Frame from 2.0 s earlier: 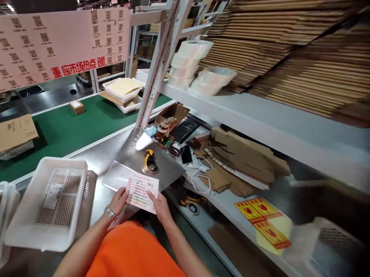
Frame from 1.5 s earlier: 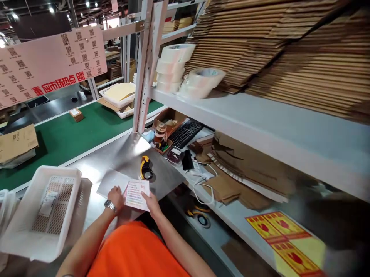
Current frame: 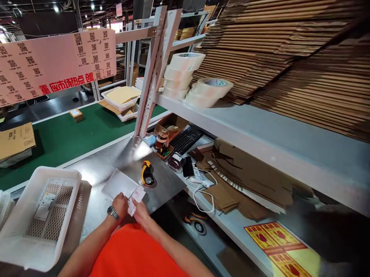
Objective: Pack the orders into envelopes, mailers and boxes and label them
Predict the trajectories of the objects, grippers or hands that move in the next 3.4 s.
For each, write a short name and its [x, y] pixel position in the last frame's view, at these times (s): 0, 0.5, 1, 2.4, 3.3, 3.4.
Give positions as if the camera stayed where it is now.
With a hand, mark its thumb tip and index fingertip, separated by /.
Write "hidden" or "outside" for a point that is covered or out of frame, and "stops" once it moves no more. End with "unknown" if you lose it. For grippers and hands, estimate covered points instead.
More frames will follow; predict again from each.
white padded mailer: [119, 185] [124, 193] [123, 194] [118, 190] [121, 193] [121, 195]
left hand: [125, 201]/[127, 203] [128, 205]/[131, 208] [127, 200]/[128, 189] [125, 209]/[125, 194] [127, 213]/[128, 193] [128, 215]/[129, 192]

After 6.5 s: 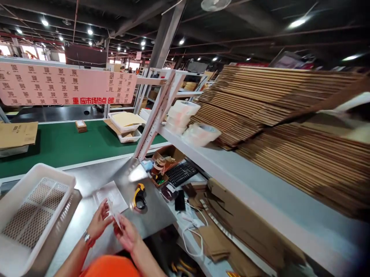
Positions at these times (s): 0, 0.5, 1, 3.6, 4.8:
white shipping label: [113, 213] [115, 211] [117, 212] [109, 202] hidden
white perforated plastic basket: [32, 215] [32, 215] [32, 215] [32, 215] [47, 205]
left hand: [114, 217]/[115, 205] [121, 215]/[118, 215] [124, 217]/[120, 217] unknown

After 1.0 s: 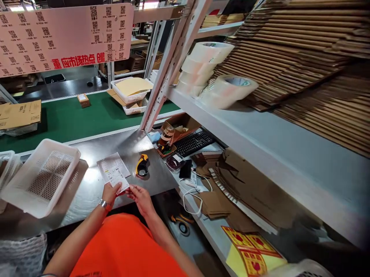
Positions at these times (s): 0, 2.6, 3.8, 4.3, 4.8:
white padded mailer: [113, 166] [112, 171] hidden [85, 140] [63, 129]
white shipping label: [118, 178] [114, 170] hidden [86, 140] hidden
white perforated plastic basket: [44, 176] [44, 176] [39, 182] [36, 174] [33, 165]

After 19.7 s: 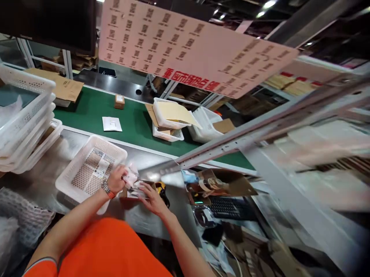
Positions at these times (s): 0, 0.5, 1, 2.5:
small plastic-wrapped packets: [132, 180] [132, 186] [132, 192] hidden
right hand: [140, 197]/[137, 188] [153, 201]/[151, 209] [134, 197]/[136, 189] [142, 195]/[141, 188]

